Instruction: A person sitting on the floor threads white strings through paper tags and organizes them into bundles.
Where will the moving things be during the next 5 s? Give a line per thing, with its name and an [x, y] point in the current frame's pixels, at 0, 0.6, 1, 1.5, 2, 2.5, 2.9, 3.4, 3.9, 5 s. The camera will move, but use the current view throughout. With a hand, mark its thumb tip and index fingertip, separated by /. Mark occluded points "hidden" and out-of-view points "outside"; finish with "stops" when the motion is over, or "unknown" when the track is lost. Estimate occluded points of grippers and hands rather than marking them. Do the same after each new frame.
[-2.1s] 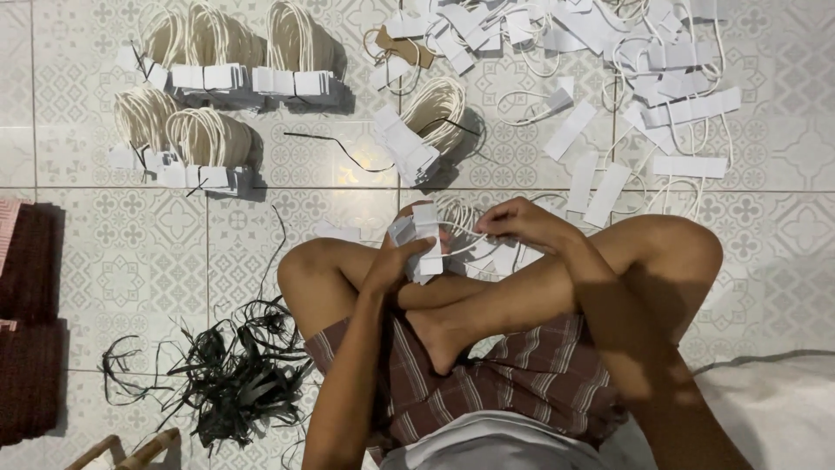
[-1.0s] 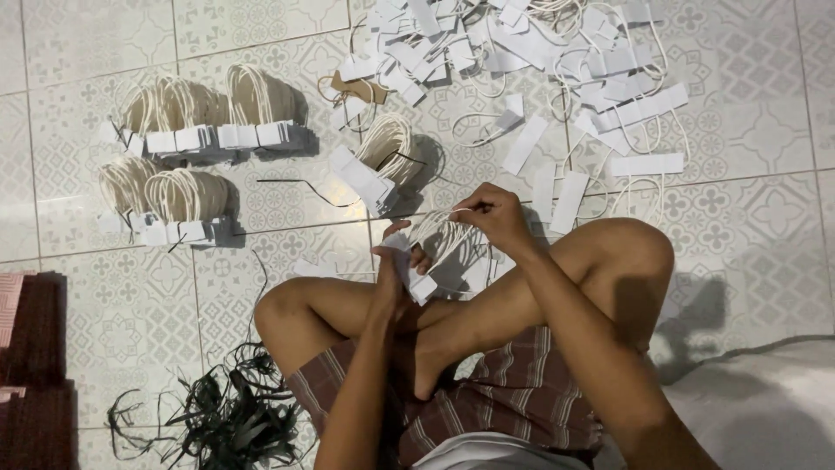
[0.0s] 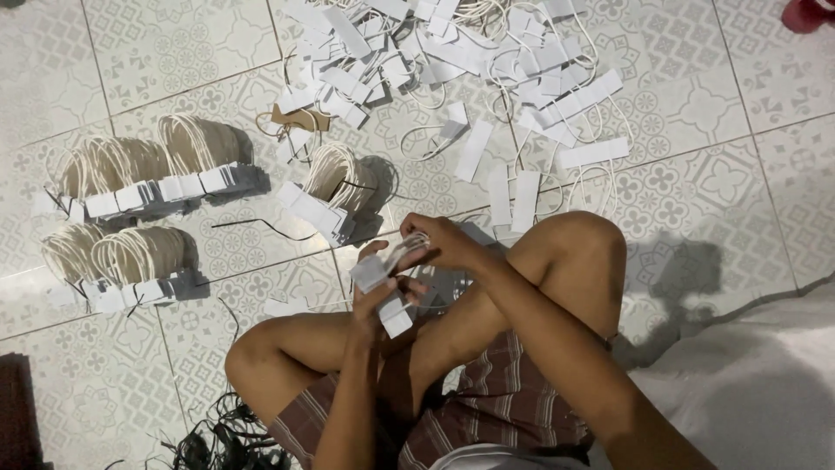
stack of white paper tags with string loops: [391, 275] [434, 267] [439, 266] [435, 265] [415, 280] [426, 275] [427, 279] [407, 281] [350, 315] [395, 307]
white paper tag with string loop: [498, 195] [498, 195] [498, 195] [498, 195] [498, 195] [498, 195] [498, 195] [533, 159] [507, 175] [432, 331]
white paper tag with string loop: [594, 153] [594, 153] [594, 153] [594, 153] [598, 152] [604, 152] [616, 144] stops
left hand: [395, 280]/[382, 241] [454, 270]/[449, 244] [462, 268]/[459, 273] [445, 258]/[444, 277] [384, 252]/[400, 253] [392, 249]/[404, 261] [394, 253]/[404, 265] [377, 258]/[392, 255] [289, 294]/[315, 299] [371, 302]/[368, 279]
right hand: [407, 262]/[406, 238] [429, 226]/[446, 229] [423, 222]/[443, 238] [448, 227]/[447, 234] [610, 161]/[604, 157] [610, 173]/[610, 166] [561, 186]/[563, 181] [590, 112]/[589, 107] [567, 114]/[570, 110] [460, 254]/[461, 248]

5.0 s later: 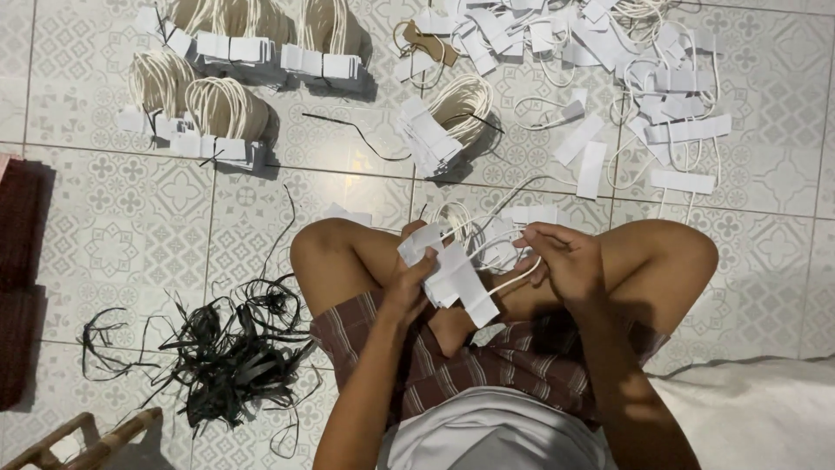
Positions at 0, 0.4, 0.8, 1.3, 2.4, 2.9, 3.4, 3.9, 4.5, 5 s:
stack of white paper tags with string loops: [444, 261] [450, 272] [463, 282] [501, 308] [521, 308] [520, 303] [494, 268] [497, 249] [498, 248] [480, 253]
white paper tag with string loop: [475, 295] [456, 289] hidden hidden hidden hidden hidden hidden hidden hidden
white paper tag with string loop: hidden hidden hidden hidden hidden hidden hidden hidden [608, 173] [579, 167]
white paper tag with string loop: [682, 181] [682, 181] [682, 181] [682, 181] [682, 181] [682, 181] [682, 181] [654, 198] [664, 240] [664, 240]
left hand: [425, 247]/[423, 226] [452, 272]/[431, 234] [474, 308]/[460, 255] [512, 358]/[525, 319] [549, 368]/[546, 340] [547, 339]/[536, 329] [498, 267]/[492, 270] [486, 226]/[484, 227] [486, 221]/[485, 224] [470, 219]/[462, 230]
right hand: [525, 233]/[525, 228] [515, 236]/[519, 235] [483, 287]/[490, 226] [492, 259]/[503, 263] [493, 239]/[529, 264] [508, 230]/[520, 250] [546, 243]/[537, 225] [653, 191]/[657, 179] [573, 220]/[584, 204] [575, 226]/[576, 218]

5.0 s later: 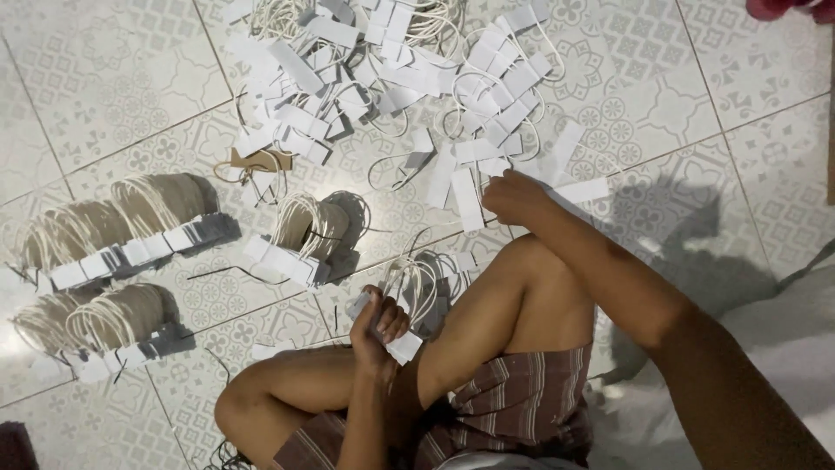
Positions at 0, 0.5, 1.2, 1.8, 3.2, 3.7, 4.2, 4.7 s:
stack of white paper tags with string loops: [397, 317] [362, 360] outside outside [328, 464] [335, 436] [378, 395] [404, 422]
white paper tag with string loop: [483, 159] [446, 224] outside [438, 468] [425, 462] [399, 444] [378, 410] hidden
left hand: [370, 292]/[372, 302] [344, 338]/[340, 341] outside/[343, 408] outside outside/[303, 443] [289, 448]/[306, 413] [368, 398]/[392, 381] [418, 433]/[390, 364]
right hand: [507, 216]/[504, 209] [479, 247]/[476, 230] [447, 430]/[425, 396] outside [452, 410]/[435, 392] [449, 373]/[440, 360] [433, 382]/[426, 361] [436, 460]/[382, 447]

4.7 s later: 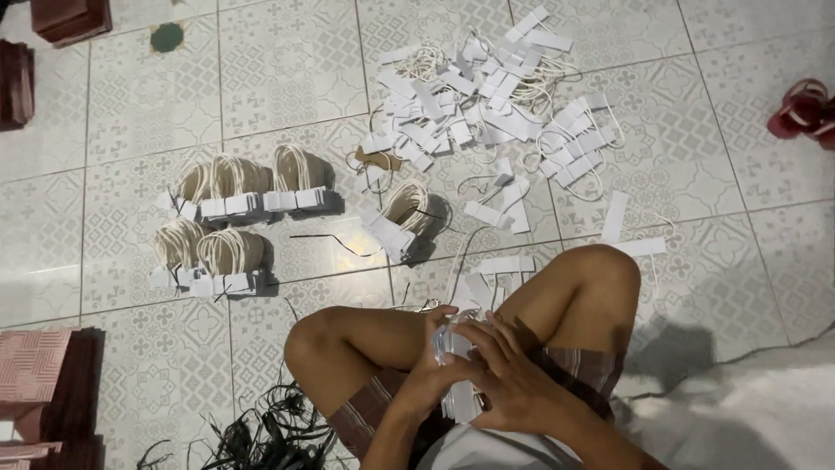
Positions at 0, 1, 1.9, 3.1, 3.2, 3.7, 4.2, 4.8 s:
stack of white paper tags with string loops: [461, 359] [462, 318] [475, 300] [474, 298] [476, 296] [501, 267] [473, 277] [470, 296]
white paper tag with string loop: [638, 248] [638, 248] [638, 248] [638, 248] [638, 248] [645, 268] [600, 243] [560, 236]
white paper tag with string loop: [613, 217] [613, 217] [613, 217] [613, 217] [613, 217] [613, 217] [617, 230] [579, 198]
white paper tag with string loop: hidden hidden [546, 184] [634, 277] [635, 277] [605, 292] [582, 256] [549, 260]
left hand: [471, 371]/[456, 311] [458, 308]/[447, 267] [467, 284]/[458, 260] [462, 275]/[464, 257] [464, 272]/[470, 253] [491, 248]/[493, 226] [463, 258]/[462, 238] [457, 279]/[449, 258]
right hand: [477, 413]/[446, 360] [511, 305]/[497, 243] [597, 214]/[590, 202] [649, 326]/[652, 324] [645, 323]/[666, 321] [654, 308]/[659, 303] [628, 261]/[636, 259] [624, 221]/[615, 210]

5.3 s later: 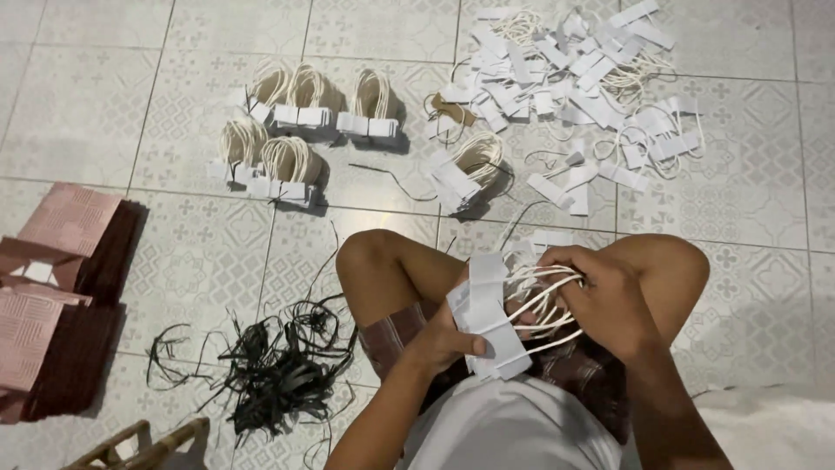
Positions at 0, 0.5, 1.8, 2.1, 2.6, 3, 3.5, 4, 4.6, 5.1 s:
stack of white paper tags with string loops: [498, 313] [503, 326] [512, 315] [526, 330] [535, 311] [530, 301] [526, 306] [531, 308] [506, 289] [509, 311]
tangled bunch of white tags and strings: [611, 76] [611, 76] [611, 76] [611, 76] [611, 76] [611, 76] [611, 76] [611, 76] [611, 76] [620, 99]
left hand: [498, 361]/[494, 271] [511, 352]/[511, 278] [524, 329]/[510, 261] [528, 368]/[528, 268] [522, 357]/[535, 265] [524, 358]/[523, 242] [508, 341]/[531, 261] [519, 334]/[536, 266] [508, 286]/[505, 245] [501, 321]/[503, 279]
right hand: [557, 276]/[540, 265] [508, 428]/[495, 323] [505, 429]/[494, 316] [504, 412]/[502, 340] [514, 373]/[514, 333] [511, 407]/[503, 337] [487, 371]/[511, 292] [482, 360]/[463, 338] [517, 345]/[496, 246] [629, 127]/[647, 121]

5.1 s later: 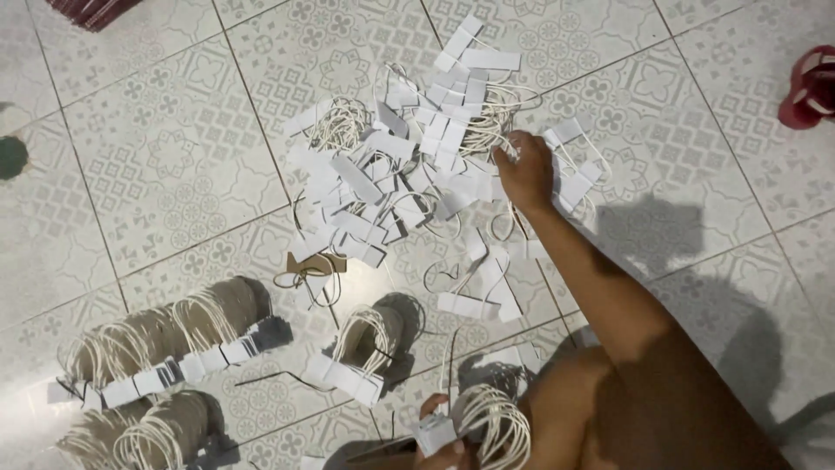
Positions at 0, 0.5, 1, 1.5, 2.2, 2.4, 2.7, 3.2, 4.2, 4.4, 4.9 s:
stack of white paper tags with string loops: [463, 433] [449, 429] [440, 425] [421, 452] outside outside outside outside [411, 448] [411, 447] [412, 459]
tangled bunch of white tags and strings: [470, 133] [462, 142] [461, 221] [472, 260] [485, 327] [494, 356] [471, 350] [504, 340] [502, 292] [500, 303] [503, 315]
left hand: [461, 449]/[442, 395] [444, 441]/[430, 398] [438, 421]/[426, 374] [414, 452]/[398, 398] outside/[389, 426] outside/[389, 429] outside/[391, 428] outside/[388, 424] [405, 448]/[388, 401] stops
right hand: [494, 153]/[509, 137] [482, 148]/[500, 120] [490, 209]/[496, 190] [519, 236]/[504, 202] [525, 283]/[508, 253] [520, 297]/[508, 250] [546, 304]/[498, 257] [537, 262]/[523, 258] [529, 249]/[523, 245] [518, 253]/[503, 249] [509, 265]/[497, 258]

